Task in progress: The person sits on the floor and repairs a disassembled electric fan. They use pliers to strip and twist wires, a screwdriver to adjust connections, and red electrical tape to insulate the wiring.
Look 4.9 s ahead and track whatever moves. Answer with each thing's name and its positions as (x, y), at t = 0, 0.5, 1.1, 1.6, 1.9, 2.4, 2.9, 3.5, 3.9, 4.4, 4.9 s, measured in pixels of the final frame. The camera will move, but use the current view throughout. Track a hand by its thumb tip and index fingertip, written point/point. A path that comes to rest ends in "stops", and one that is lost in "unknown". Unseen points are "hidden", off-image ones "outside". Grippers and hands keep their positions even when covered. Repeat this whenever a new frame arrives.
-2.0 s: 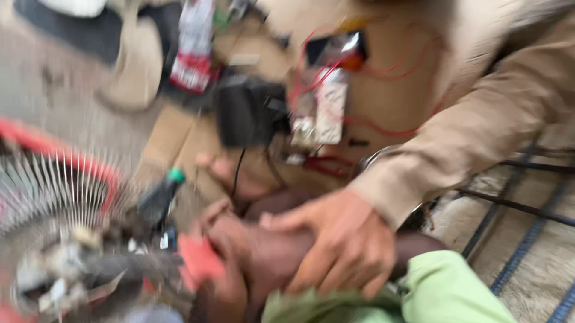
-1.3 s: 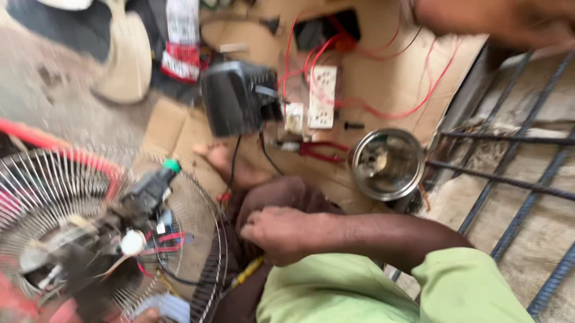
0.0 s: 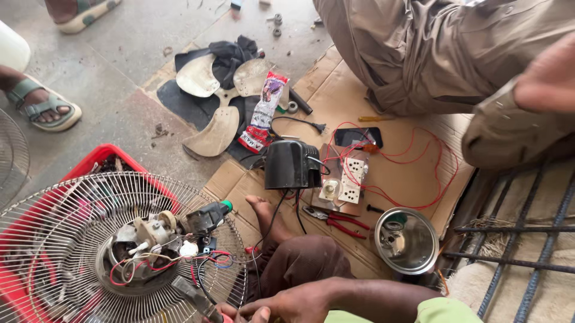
pink-handled pliers: (208, 307) (230, 292) (287, 246) (277, 257) (281, 257) (294, 265) (272, 289) stops
bunch of colored fan wires: (214, 259) (214, 259) (214, 259) (214, 259) (214, 259) (214, 259) (198, 268) (194, 266) (196, 265) (206, 259) (201, 266)
left hand: (239, 291)/(237, 288) (262, 278)/(260, 273) (256, 283)/(253, 279) (243, 288)/(238, 283) (223, 304)/(216, 302) outside (195, 295)/(196, 285) (199, 276)/(195, 265) (197, 278)/(198, 267) (206, 274)/(204, 266) (204, 279)/(203, 270)
right hand: outside/(240, 316) (271, 314)/(251, 309) (312, 287)/(300, 278) (311, 297)/(295, 279) (319, 298)/(304, 284) (331, 282)/(321, 271) (223, 257)/(207, 254) (193, 272)/(182, 274) (195, 275)/(185, 275) (210, 255)/(211, 264) (208, 282)/(198, 278)

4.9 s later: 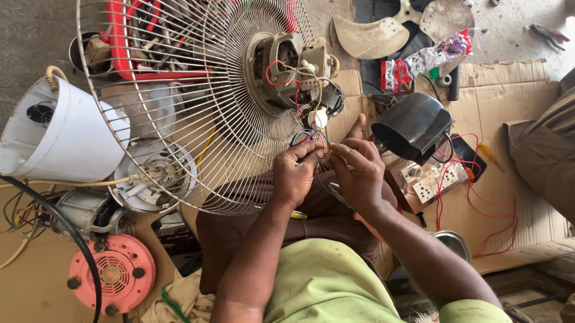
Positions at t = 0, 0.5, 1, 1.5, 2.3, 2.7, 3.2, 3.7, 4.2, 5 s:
bunch of colored fan wires: (314, 137) (312, 136) (312, 137) (309, 137) (303, 142) (301, 140) (303, 142) (300, 143) (306, 147) (310, 142)
left hand: (322, 150)/(325, 142) (321, 148)/(321, 143) (321, 150)/(322, 143) (319, 151)/(321, 144) (315, 158)/(319, 153) (318, 157)/(320, 151) (315, 161)/(319, 153) (311, 162)/(314, 155) (316, 165)/(319, 157) (320, 159)/(322, 150)
right hand: (332, 155)/(333, 145) (336, 151)/(331, 153) (332, 157)/(335, 148) (331, 154)/(326, 151) (322, 162)/(320, 158) (321, 151)/(314, 154) (324, 148)/(323, 154) (324, 145)/(320, 162) (328, 152)/(328, 154) (342, 139)/(331, 157)

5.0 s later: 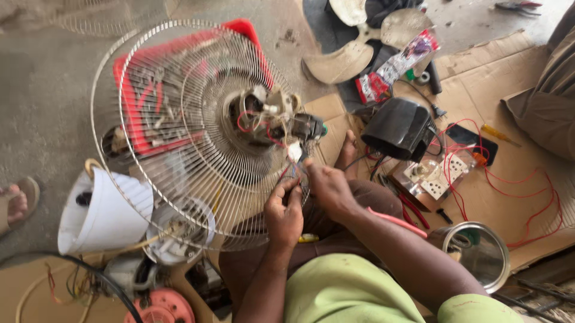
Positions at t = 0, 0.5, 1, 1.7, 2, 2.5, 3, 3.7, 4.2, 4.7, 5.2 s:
red electrical tape roll: hidden hidden hidden hidden hidden hidden hidden (344, 145) (366, 156) (334, 172) (302, 153)
bunch of colored fan wires: (293, 172) (285, 173) (287, 174) (294, 171) (286, 175) (296, 171) (290, 176) (267, 170) (279, 164) (282, 172) (287, 179)
black plastic motor cover: (398, 129) (398, 129) (398, 129) (398, 129) (398, 129) (398, 129) (398, 129) (366, 116) (345, 140) stops
left hand: (297, 186)/(298, 178) (291, 189)/(291, 180) (290, 189)/(292, 183) (303, 174)/(299, 176) (287, 183)/(285, 180) (302, 181)/(300, 180) (297, 182)/(297, 182) (278, 181)/(276, 182) (288, 190)/(281, 186) (306, 187)/(284, 175) (302, 199)/(281, 182)
right hand: (312, 162)/(309, 180) (297, 175)/(298, 175) (309, 174)/(306, 171) (309, 182)/(306, 178) (327, 204)/(314, 194) (345, 196)/(331, 184) (376, 158)/(367, 149) (354, 155)/(349, 150) (376, 163)/(372, 157) (349, 180)/(343, 173) (303, 179)/(306, 153)

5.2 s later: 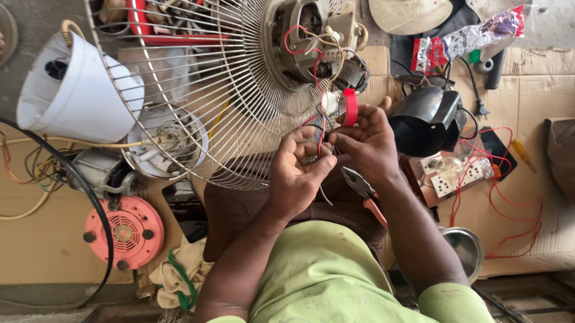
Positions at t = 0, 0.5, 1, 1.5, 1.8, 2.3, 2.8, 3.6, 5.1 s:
red electrical tape roll: (349, 107) (377, 99) (316, 147) (312, 148) (312, 149) (314, 153) (291, 121) (289, 137) (310, 146)
bunch of colored fan wires: (321, 128) (314, 125) (308, 126) (308, 126) (308, 126) (306, 127) (309, 148) (308, 130) (305, 126)
left hand: (330, 157)/(315, 129) (298, 148)/(302, 140) (291, 143)/(294, 138) (300, 147)/(301, 139) (299, 147)/(302, 141) (295, 144)/(297, 140) (303, 150)/(303, 153) (286, 140)/(288, 155) (287, 143)/(289, 138)
right hand: (337, 136)/(353, 109) (362, 128)/(364, 108) (327, 154)/(317, 146) (324, 155)/(315, 148) (324, 156)/(314, 148) (328, 161)/(317, 149) (310, 102)/(293, 91) (304, 157)/(306, 139) (321, 153)/(323, 135)

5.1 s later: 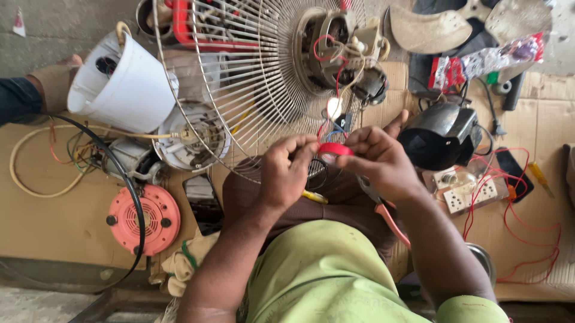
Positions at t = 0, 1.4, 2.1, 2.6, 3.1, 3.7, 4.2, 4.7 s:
red electrical tape roll: (334, 152) (331, 148) (338, 150) (345, 142) (326, 149) (338, 151) (322, 140) (335, 146)
bunch of colored fan wires: (331, 133) (334, 122) (338, 129) (339, 124) (335, 131) (333, 134) (339, 130) (334, 129)
left hand: (313, 147)/(315, 143) (313, 139)/(312, 151) (320, 142)/(318, 143) (323, 149)/(324, 141) (310, 138)/(317, 149) (318, 151)/(319, 142) (314, 135)/(320, 145) (316, 143)/(316, 139)
right hand: (345, 159)/(347, 142) (329, 107)/(332, 100) (337, 166)/(335, 144) (364, 145)/(355, 124) (329, 164)/(333, 140) (344, 158)/(347, 142) (336, 159)/(344, 135) (341, 158)/(350, 141)

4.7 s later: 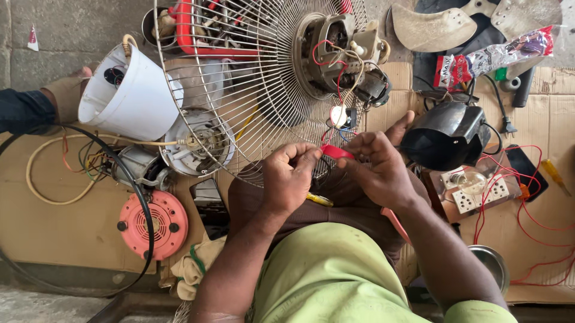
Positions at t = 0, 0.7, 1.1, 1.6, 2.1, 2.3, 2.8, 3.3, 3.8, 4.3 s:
red electrical tape roll: (338, 153) (315, 140) (324, 146) (319, 138) (333, 147) (335, 146) (328, 124) (320, 145) (341, 155) (340, 156)
left hand: (318, 151)/(318, 147) (312, 142)/(313, 160) (316, 139)/(317, 148) (330, 140)/(320, 128) (319, 142)/(321, 138) (317, 143)/(320, 138) (324, 142)/(323, 150) (309, 129)/(313, 145) (321, 142)/(320, 157) (322, 142)/(323, 158)
right hand: (344, 164)/(352, 147) (349, 146)/(345, 133) (328, 161)/(327, 144) (329, 156)/(329, 140) (332, 157)/(343, 145) (336, 156)/(347, 147) (359, 132)/(360, 117) (336, 148)/(331, 133) (340, 127)/(346, 121) (355, 153)/(349, 135)

